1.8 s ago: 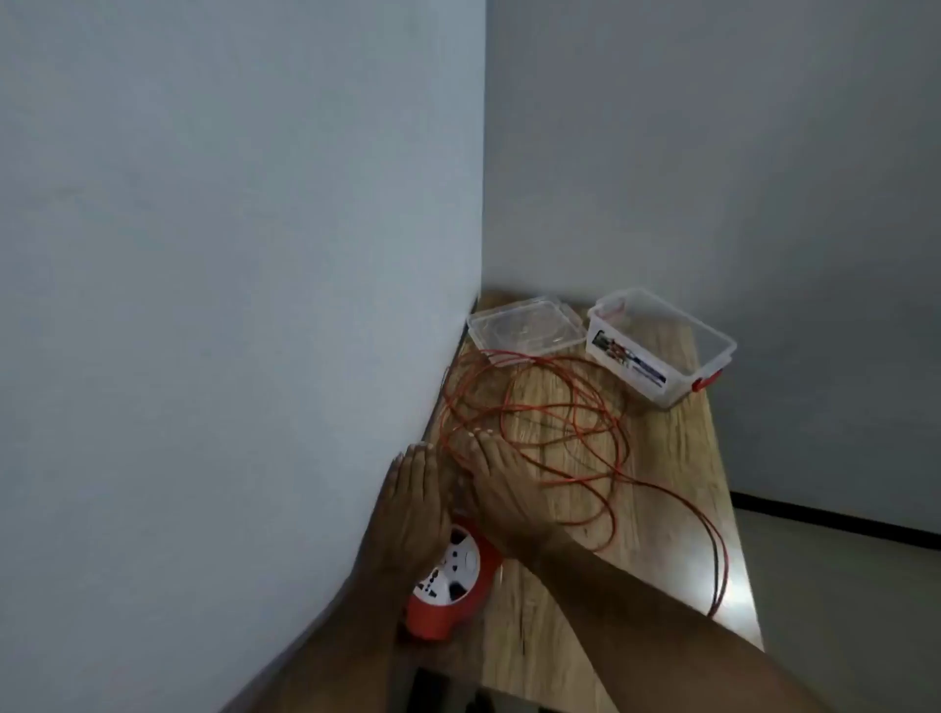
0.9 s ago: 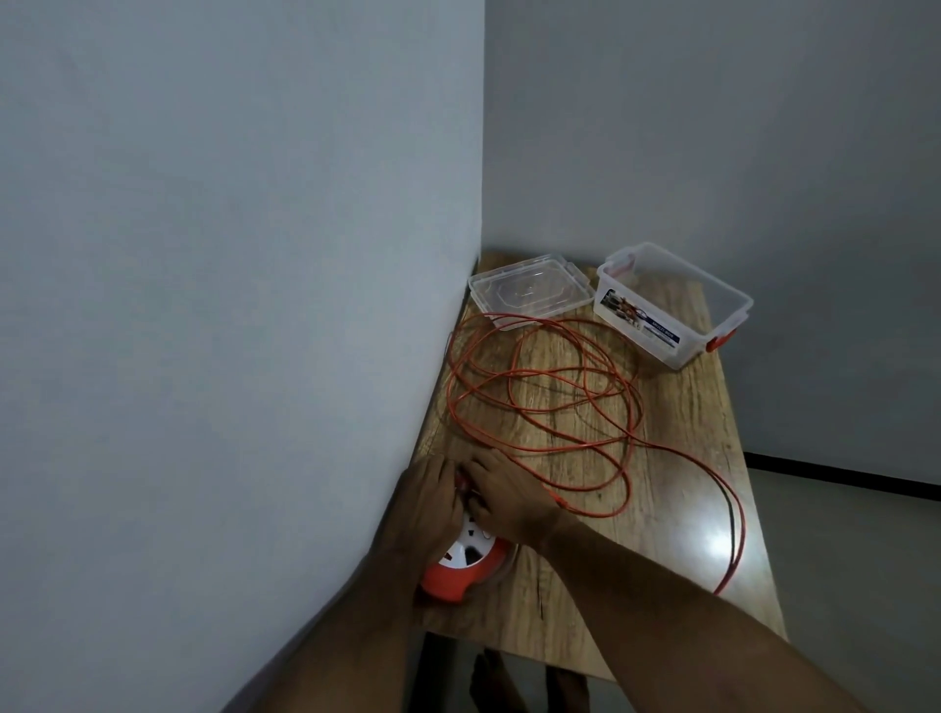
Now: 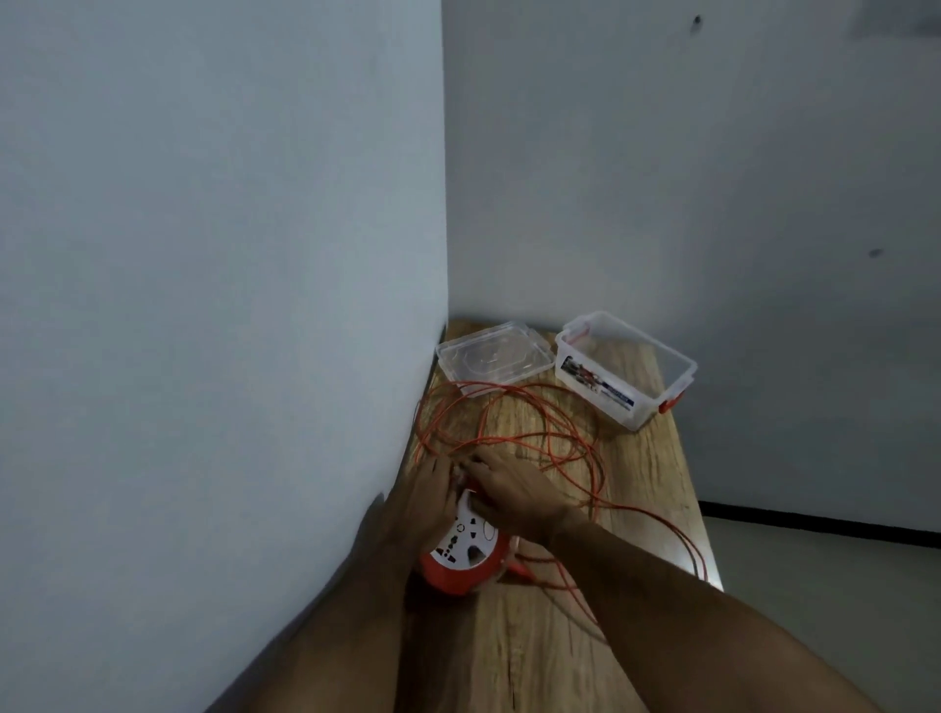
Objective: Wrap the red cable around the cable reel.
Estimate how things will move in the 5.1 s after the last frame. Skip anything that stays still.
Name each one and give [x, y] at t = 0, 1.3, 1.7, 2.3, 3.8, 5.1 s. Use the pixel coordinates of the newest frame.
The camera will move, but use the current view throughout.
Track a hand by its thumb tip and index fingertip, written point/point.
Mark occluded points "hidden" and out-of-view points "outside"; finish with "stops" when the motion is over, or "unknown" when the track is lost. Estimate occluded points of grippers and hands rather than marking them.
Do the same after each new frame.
red and white cable reel: [466, 535] [537, 402] [508, 404] [553, 412] [572, 403] [556, 407]
red cable with plug: [537, 448] [546, 507] [525, 503] [530, 502] stops
left hand: [460, 466]/[445, 467] [546, 338]/[528, 363] [499, 345]/[491, 368] [562, 347]/[538, 371] [575, 340]/[553, 362] [556, 343]/[536, 366]
right hand: [468, 493]/[463, 465] [527, 419]/[530, 370] [514, 400]/[530, 376] [535, 439]/[540, 383] [554, 381]/[587, 383] [559, 389]/[567, 395]

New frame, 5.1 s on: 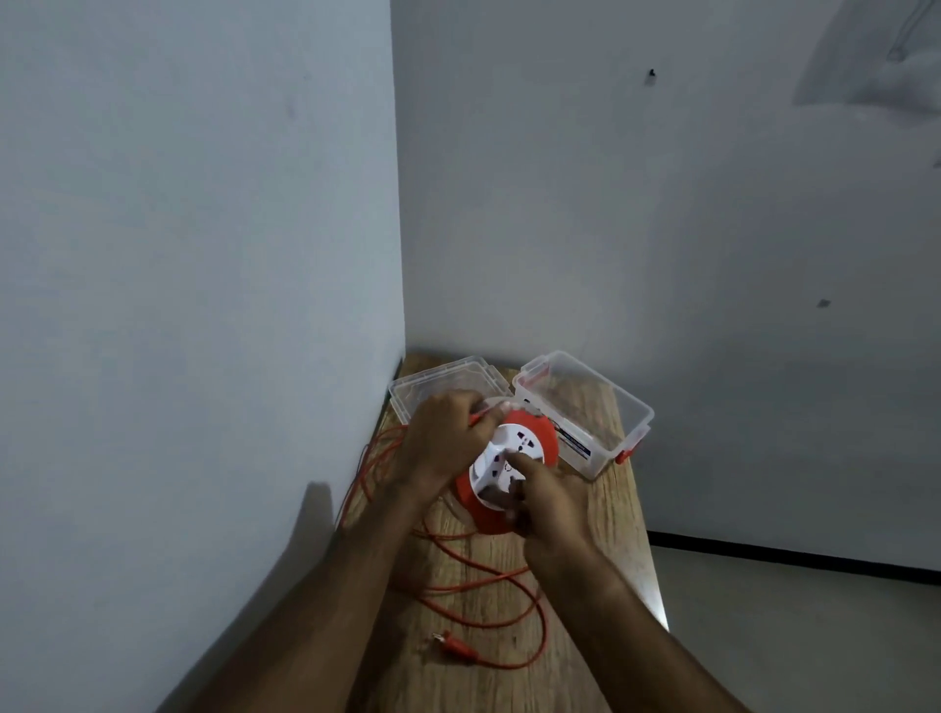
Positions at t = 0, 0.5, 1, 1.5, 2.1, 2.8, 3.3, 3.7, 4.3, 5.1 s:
red and white cable reel: [506, 468] [516, 459] [518, 457] [511, 443] [519, 455] [516, 451] [514, 461] [505, 454] [518, 463] [522, 446]
left hand: [506, 401]/[485, 421] [518, 388]/[501, 413] [523, 395]/[507, 395] [495, 375]/[492, 389] [515, 384]/[502, 403] [501, 381]/[495, 397] [504, 392]/[494, 414] [483, 391]/[477, 410] [515, 396]/[505, 411] [505, 379]/[501, 393]
right hand: [507, 452]/[516, 457] [483, 496]/[512, 425] [503, 436]/[529, 438] [488, 474]/[507, 418] [486, 463]/[517, 417] [505, 478]/[520, 429] [483, 465]/[514, 422] [517, 446]/[520, 447] [495, 482]/[514, 432] [513, 467]/[532, 421]

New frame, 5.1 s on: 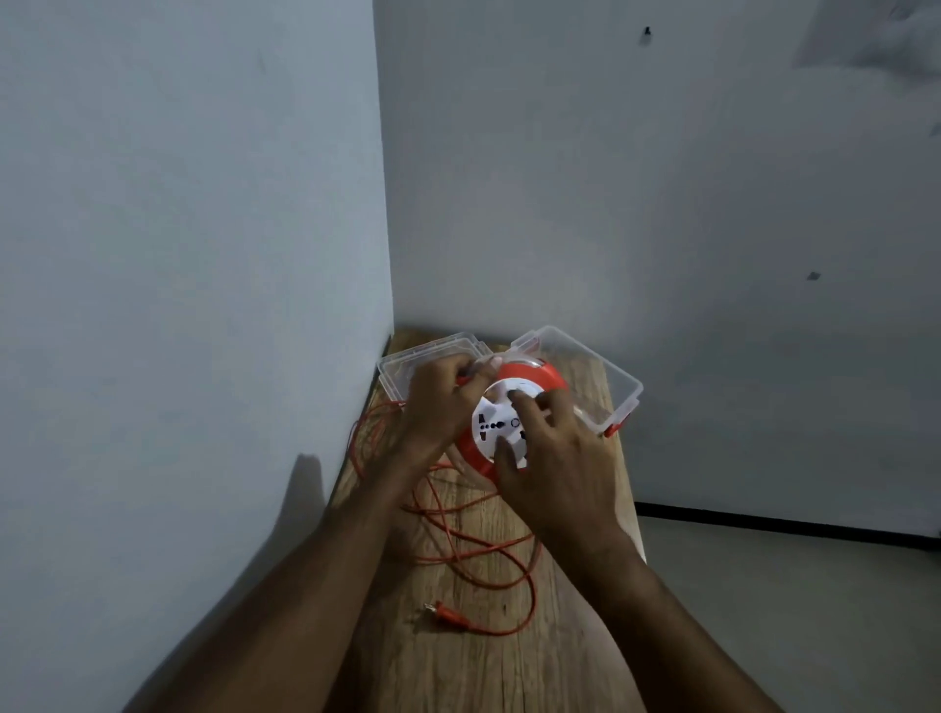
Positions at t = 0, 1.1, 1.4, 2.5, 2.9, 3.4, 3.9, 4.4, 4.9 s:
red and white cable reel: [509, 420] [501, 438] [515, 432] [514, 417] [502, 423] [481, 431] [464, 430] [453, 445] [434, 467]
red cable with plug: [463, 538] [463, 542] [466, 541] [460, 534] [458, 535] [453, 540] [458, 545] [465, 551] [518, 493]
left hand: [491, 354]/[487, 368] [481, 369]/[472, 388] [501, 368]/[491, 379] [498, 355]/[489, 369] [486, 364]/[477, 378] [474, 377]/[458, 375] [439, 371]/[437, 386] [431, 386]/[425, 397] [410, 413]/[395, 426]
right hand: [500, 442]/[518, 395] [530, 436]/[541, 420] [487, 474]/[504, 402] [487, 440]/[515, 392] [466, 444]/[496, 396] [462, 408]/[487, 421] [452, 458]/[474, 407] [434, 482]/[443, 416] [410, 449]/[433, 456]

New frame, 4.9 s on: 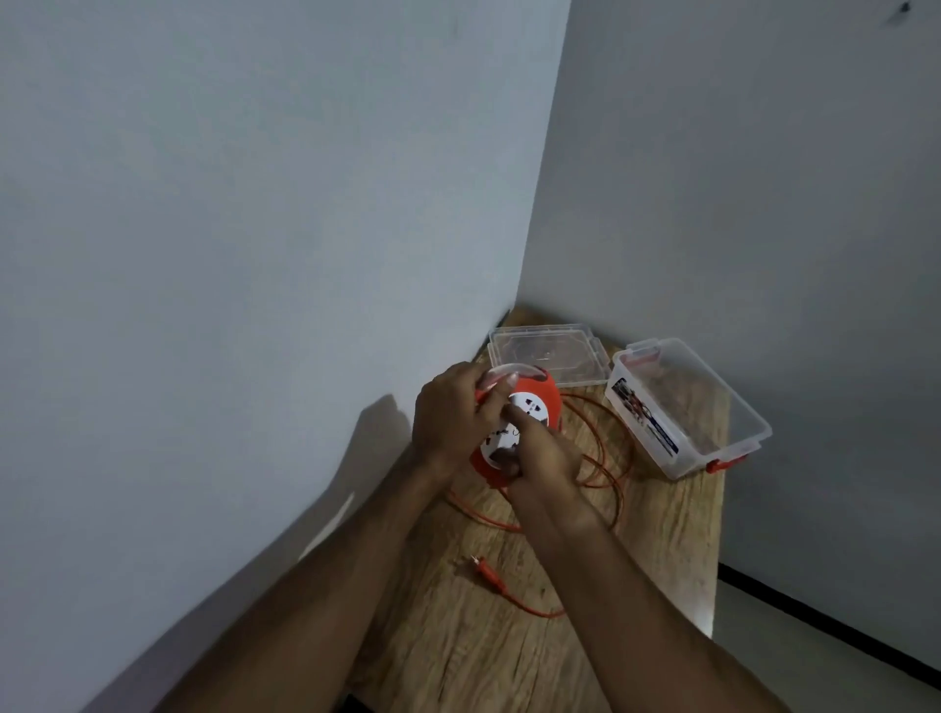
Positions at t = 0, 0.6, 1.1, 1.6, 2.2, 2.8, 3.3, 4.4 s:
red and white cable reel: [515, 429] [505, 437] [494, 436] [468, 428] [484, 427] [468, 428] [481, 430] [478, 421]
red cable with plug: [588, 482] [604, 495] [582, 492] [583, 484] stops
left hand: [507, 372]/[490, 381] [483, 375]/[481, 393] [470, 376]/[463, 390] [443, 368]/[438, 390] [466, 367]/[458, 386] [445, 372]/[435, 396] [465, 372]/[459, 388] [460, 361]/[457, 377]
right hand: [498, 406]/[517, 420] [476, 475]/[494, 407] [461, 426]/[499, 400] [494, 422]/[504, 413] [459, 444]/[481, 391] [483, 428]/[492, 424] [453, 463]/[474, 400] [453, 454]/[477, 390]

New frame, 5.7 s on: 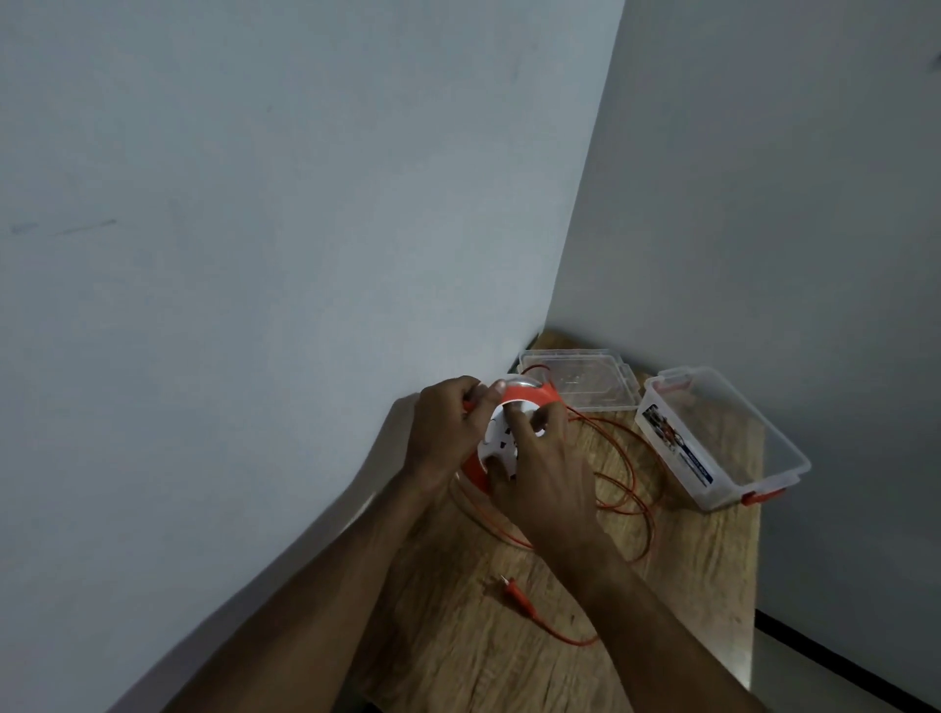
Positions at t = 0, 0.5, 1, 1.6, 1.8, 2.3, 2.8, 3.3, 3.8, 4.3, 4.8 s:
red cable with plug: [610, 503] [603, 499] [616, 504] [601, 494] [599, 489] [610, 495] [604, 495] [596, 490] [610, 502] [600, 502] [614, 504]
left hand: [501, 380]/[490, 405] [505, 390]/[490, 399] [477, 372]/[471, 406] [501, 383]/[487, 394] [504, 392]/[489, 402] [493, 381]/[486, 402] [498, 381]/[486, 404] [488, 382]/[475, 405] [501, 385]/[490, 406] [496, 391]/[479, 403] [473, 378]/[464, 416]
right hand: [487, 465]/[512, 412] [499, 426]/[533, 431] [504, 443]/[520, 409] [490, 425]/[534, 409] [505, 418]/[506, 440] [487, 467]/[510, 411] [481, 451]/[510, 407] [502, 427]/[505, 435] [487, 468]/[510, 413] [488, 425]/[528, 424] [495, 443]/[513, 406]

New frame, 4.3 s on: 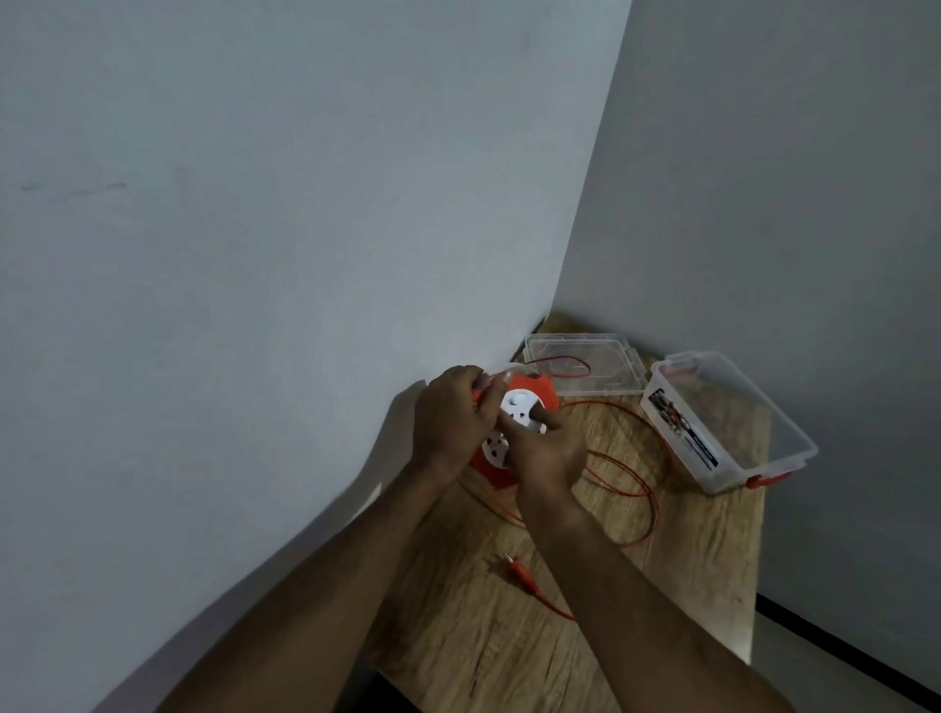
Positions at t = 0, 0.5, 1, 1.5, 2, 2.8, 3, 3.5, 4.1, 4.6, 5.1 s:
red and white cable reel: [515, 428] [504, 416] [513, 426] [516, 420] [516, 411] [529, 418] [530, 423] [525, 414] [527, 415] [520, 409] [526, 415]
red cable with plug: [606, 482] [619, 484] [609, 482] [605, 479] [554, 520] [615, 480] [611, 477] [624, 481] [613, 480] [546, 510] [621, 478]
left hand: [503, 372]/[486, 384] [479, 358]/[471, 396] [502, 364]/[490, 385] [502, 364]/[487, 379] [492, 355]/[485, 382] [513, 361]/[499, 368] [518, 371]/[503, 376] [502, 360]/[495, 381] [510, 358]/[496, 368] [494, 353]/[488, 382] [509, 357]/[500, 376]
right hand: [495, 405]/[534, 405] [502, 423]/[520, 386] [488, 446]/[506, 390] [491, 402]/[533, 396] [532, 408]/[551, 386] [511, 398]/[550, 393] [517, 386]/[525, 421] [500, 446]/[521, 389] [503, 393]/[544, 387] [537, 408]/[557, 385] [500, 430]/[521, 389]

